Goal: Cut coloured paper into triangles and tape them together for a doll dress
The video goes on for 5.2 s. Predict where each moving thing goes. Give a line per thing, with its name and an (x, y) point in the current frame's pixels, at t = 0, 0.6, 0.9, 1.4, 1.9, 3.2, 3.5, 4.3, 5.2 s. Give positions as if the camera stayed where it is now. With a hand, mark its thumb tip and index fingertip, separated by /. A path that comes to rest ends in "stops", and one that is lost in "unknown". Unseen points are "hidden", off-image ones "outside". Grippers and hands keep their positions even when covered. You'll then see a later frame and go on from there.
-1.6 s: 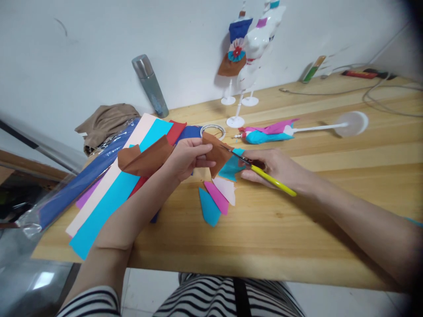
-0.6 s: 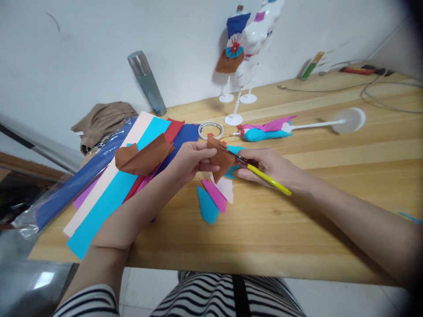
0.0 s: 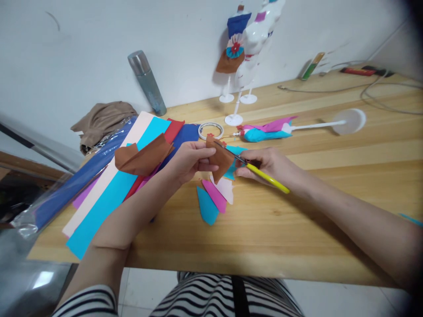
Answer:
scissors with yellow and red handles: (252, 167) (256, 171) (256, 172) (253, 172) (251, 170) (275, 186) (280, 188) stops
small brown paper triangle: (221, 158) (225, 163) (228, 168) (227, 169) (226, 167) (222, 166) (225, 169) (226, 178) (220, 163)
left hand: (220, 152)/(222, 151) (225, 157)/(226, 156) (229, 160)/(228, 160) (226, 161)/(229, 162) (230, 161)/(228, 161) (225, 158)/(223, 160) (225, 162)/(226, 165) (232, 168)/(229, 172) (217, 163)/(215, 177)

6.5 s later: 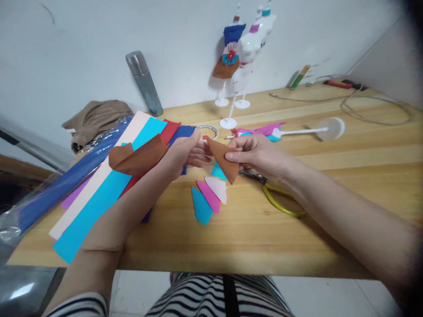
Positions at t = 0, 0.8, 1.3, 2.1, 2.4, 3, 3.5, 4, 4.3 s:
small brown paper triangle: (225, 159) (224, 171) (222, 163) (224, 163) (227, 167) (224, 157) (225, 156) (227, 153) (226, 157)
left hand: (209, 126)/(211, 150) (212, 156)/(210, 156) (213, 153)/(209, 153) (217, 139)/(212, 154) (225, 161)/(214, 166) (221, 152)/(217, 160) (218, 148)/(211, 159) (229, 150)/(220, 159) (229, 152)/(210, 166)
right hand: (218, 158)/(230, 159) (221, 171)/(227, 173) (218, 172)/(222, 171) (220, 171)/(226, 172) (220, 169)/(230, 171) (220, 171)/(231, 173) (215, 178)/(223, 175) (218, 175)/(225, 172) (218, 175)/(228, 178)

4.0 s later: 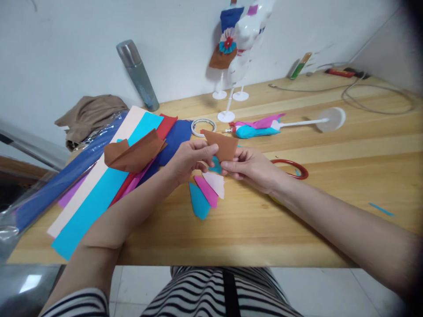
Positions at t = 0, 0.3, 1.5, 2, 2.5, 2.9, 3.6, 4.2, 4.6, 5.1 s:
scissors with yellow and red handles: (282, 166) (282, 166) (272, 178) (298, 174) (256, 161) (252, 169) (250, 172) stops
small brown paper triangle: (223, 146) (223, 151) (212, 143) (219, 153) (215, 158) (215, 162) (216, 165) (216, 164) (218, 168) (218, 170)
left hand: (226, 143)/(216, 153) (226, 145)/(206, 160) (202, 136)/(197, 143) (218, 142)/(205, 151) (217, 146)/(197, 157) (217, 150)/(206, 158) (216, 152)/(204, 161) (214, 153)/(206, 159) (216, 155)/(207, 162) (216, 158)/(204, 164)
right hand: (215, 169)/(222, 166) (214, 169)/(225, 172) (279, 177)/(267, 172) (274, 182)/(272, 168) (239, 167)/(230, 164) (231, 176)/(237, 173) (228, 180)/(238, 177) (224, 180)/(236, 180) unknown

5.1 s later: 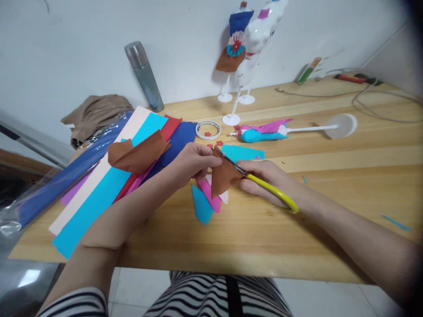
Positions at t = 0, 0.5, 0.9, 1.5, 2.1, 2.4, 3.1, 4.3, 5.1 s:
scissors with yellow and red handles: (255, 178) (256, 174) (262, 176) (260, 179) (263, 170) (268, 172) stops
small brown paper triangle: (223, 174) (223, 174) (222, 166) (221, 167) (219, 164) (225, 167) (229, 176) (225, 184) (225, 184)
left hand: (221, 162)/(209, 168) (221, 160)/(211, 168) (221, 154)/(212, 162) (219, 155)/(214, 163) (217, 152)/(210, 159) (219, 154)/(208, 160) (224, 162)/(215, 169) (203, 169)/(221, 174) (152, 115)/(157, 120)
right hand: (233, 184)/(245, 186) (231, 179)/(246, 183) (239, 179)/(244, 182) (237, 184)/(243, 183) (237, 175)/(252, 177) (255, 174)/(259, 168) (235, 169)/(232, 159) (228, 181)/(222, 177) (264, 155)/(268, 163)

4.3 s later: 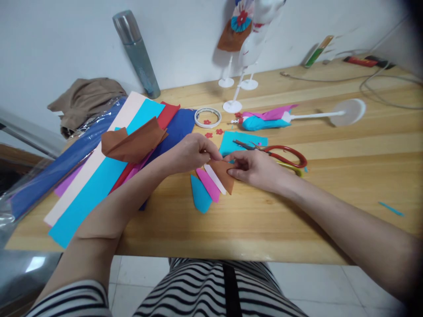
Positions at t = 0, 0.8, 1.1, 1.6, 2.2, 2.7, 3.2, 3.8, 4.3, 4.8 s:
scissors with yellow and red handles: (272, 155) (272, 155) (272, 155) (268, 160) (295, 160) stops
turquoise paper offcut sheet: (237, 144) (237, 144) (237, 144) (237, 144) (236, 144) (250, 113) (234, 88) (241, 105) (234, 106) (238, 111)
left hand: (202, 158)/(220, 163) (145, 97)/(151, 104) (137, 100)/(137, 109) (202, 143)/(197, 146) (220, 136)/(223, 137) (223, 117)/(219, 117) (214, 102)/(205, 101) (214, 74)/(217, 86) (223, 98)/(213, 101) unknown
right hand: (227, 171)/(220, 166) (265, 144)/(269, 151) (259, 142)/(260, 148) (275, 162)/(262, 151) (303, 165)/(290, 155) (275, 147)/(271, 134) unknown

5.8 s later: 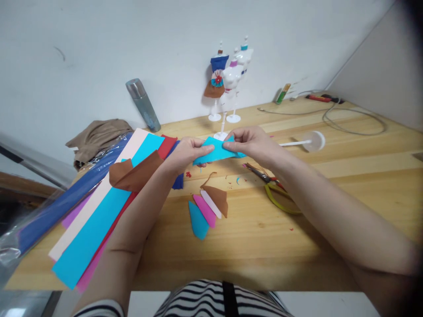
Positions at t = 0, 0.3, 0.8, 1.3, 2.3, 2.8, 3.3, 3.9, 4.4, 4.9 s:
scissors with yellow and red handles: (273, 185) (273, 185) (273, 185) (273, 185) (264, 169) (253, 177) (262, 178) (261, 179) (256, 178) (253, 175)
turquoise paper offcut sheet: (215, 150) (215, 153) (218, 148) (217, 152) (207, 141) (212, 144) (219, 149) (222, 152) stops
left hand: (217, 147)/(214, 156) (219, 139)/(215, 159) (215, 160)/(210, 158) (219, 156)/(215, 158) (208, 143)/(208, 148) (215, 146)/(214, 150) (219, 151)/(217, 154) (223, 155)/(223, 158) stops
right hand: (217, 146)/(226, 151) (216, 148)/(228, 152) (219, 145)/(228, 148) (218, 145)/(230, 149) (264, 183)/(253, 163) (234, 179)/(236, 176) (243, 184)/(241, 180) (241, 187)/(238, 178) (235, 186)/(240, 178) (233, 184)/(240, 179)

